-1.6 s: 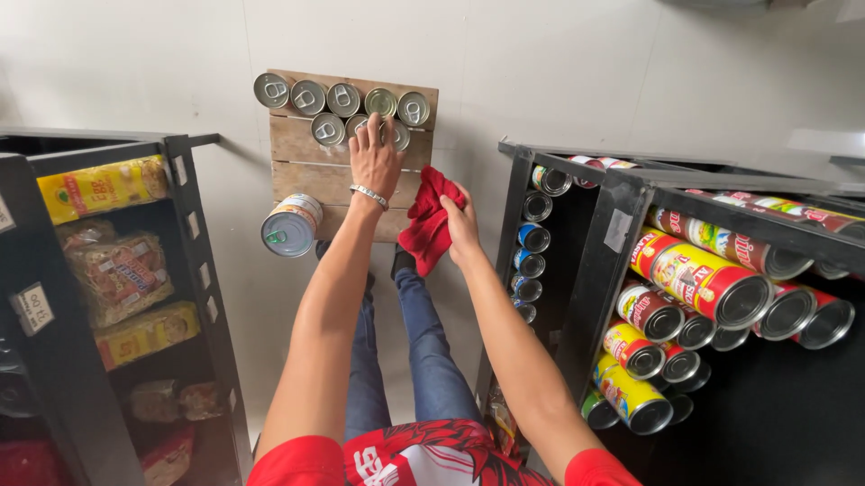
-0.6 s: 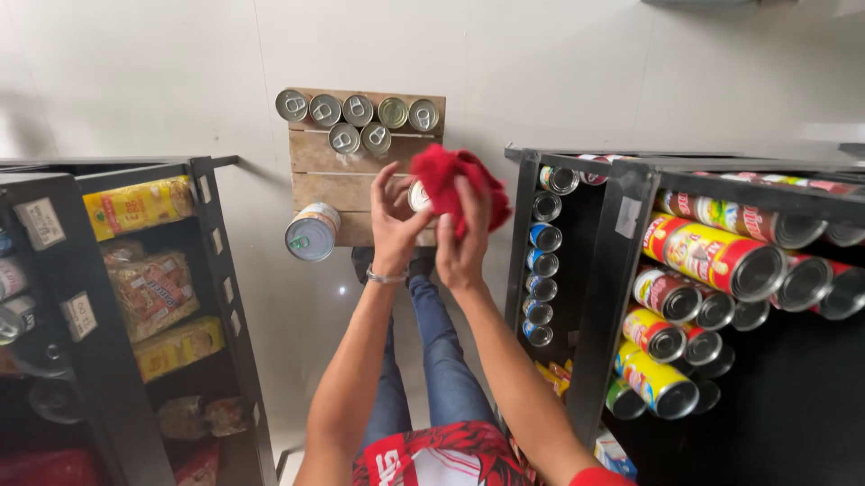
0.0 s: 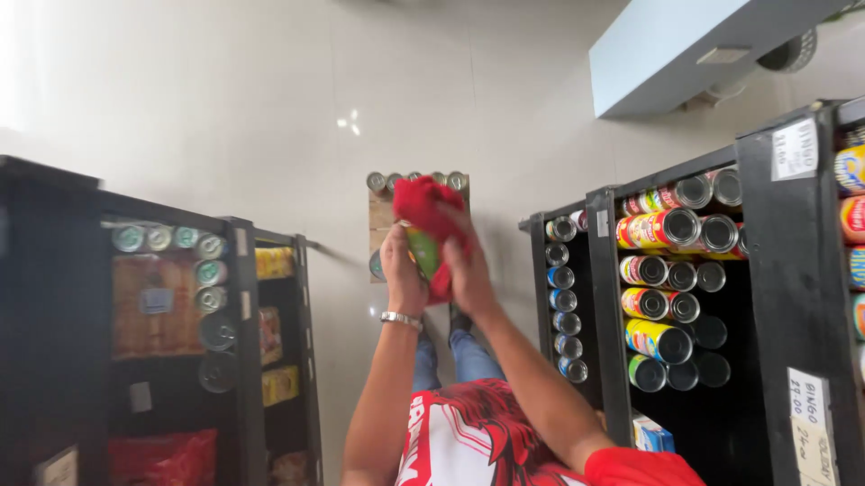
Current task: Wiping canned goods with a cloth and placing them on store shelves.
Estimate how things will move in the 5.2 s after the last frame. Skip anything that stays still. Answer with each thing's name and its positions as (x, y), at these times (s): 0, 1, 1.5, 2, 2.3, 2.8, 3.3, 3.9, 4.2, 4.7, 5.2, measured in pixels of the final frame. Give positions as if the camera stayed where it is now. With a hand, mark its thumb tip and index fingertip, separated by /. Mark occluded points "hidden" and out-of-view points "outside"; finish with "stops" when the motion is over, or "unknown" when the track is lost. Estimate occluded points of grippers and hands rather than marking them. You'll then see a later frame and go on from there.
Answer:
red cloth: (432, 223) (392, 303) (380, 307) (417, 307) (391, 278) (366, 400) outside (300, 482) (267, 426) (190, 418) (111, 476)
small green-labelled pull-tab can: (422, 251) (344, 301) (335, 314) (388, 286) (337, 356) outside outside outside outside outside outside
left hand: (403, 231)/(417, 220) (368, 304)/(333, 260) (359, 322)/(327, 278) (438, 301)/(355, 275) (294, 390)/(290, 318) outside/(248, 485) outside outside outside/(139, 426) (169, 434)/(114, 412) unknown
right hand: (449, 236)/(441, 208) (387, 305)/(401, 250) (366, 302)/(360, 259) (400, 243)/(374, 244) (418, 282)/(393, 255) (304, 381)/(304, 400) outside outside outside outside outside

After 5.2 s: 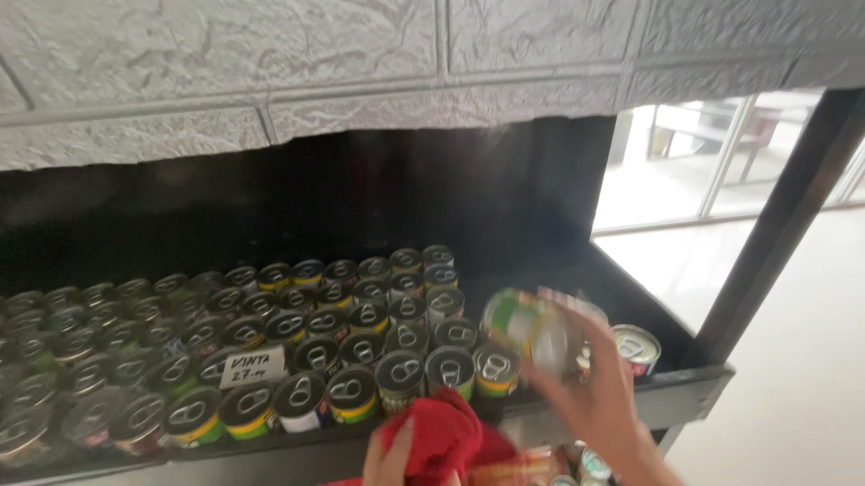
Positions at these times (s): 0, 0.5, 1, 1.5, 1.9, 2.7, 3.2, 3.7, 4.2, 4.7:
red cloth: outside (423, 431) (419, 432) (450, 479) outside outside outside outside outside outside
small green-labelled pull-tab can: (528, 331) (470, 259) (469, 269) (489, 261) stops
right hand: (518, 368)/(563, 304) (465, 275)/(475, 235) (471, 281)/(478, 239) (536, 463)/(531, 362) outside outside outside outside outside outside

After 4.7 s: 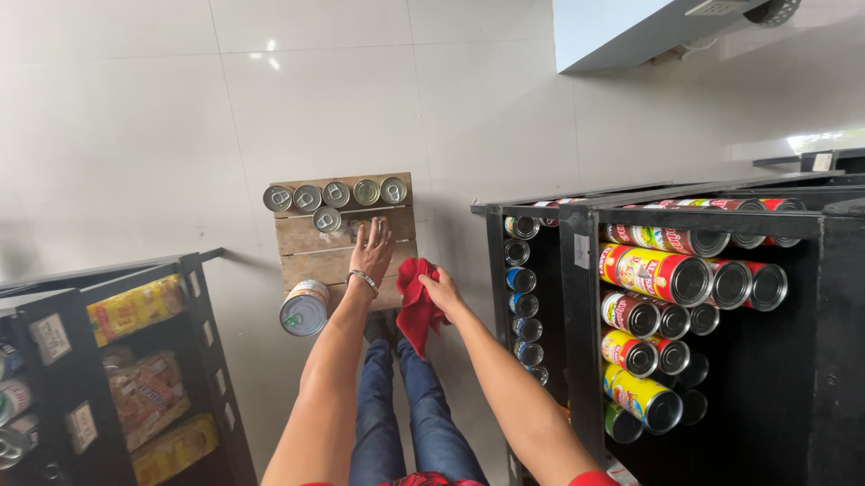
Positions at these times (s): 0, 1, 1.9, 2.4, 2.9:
red cloth: (416, 301) (460, 294) hidden outside hidden
small green-labelled pull-tab can: (374, 232) (448, 301) hidden hidden hidden
left hand: (389, 250)/(393, 232) (441, 302)/(434, 280) outside unknown
right hand: (421, 275)/(424, 266) (470, 283)/(465, 267) unknown

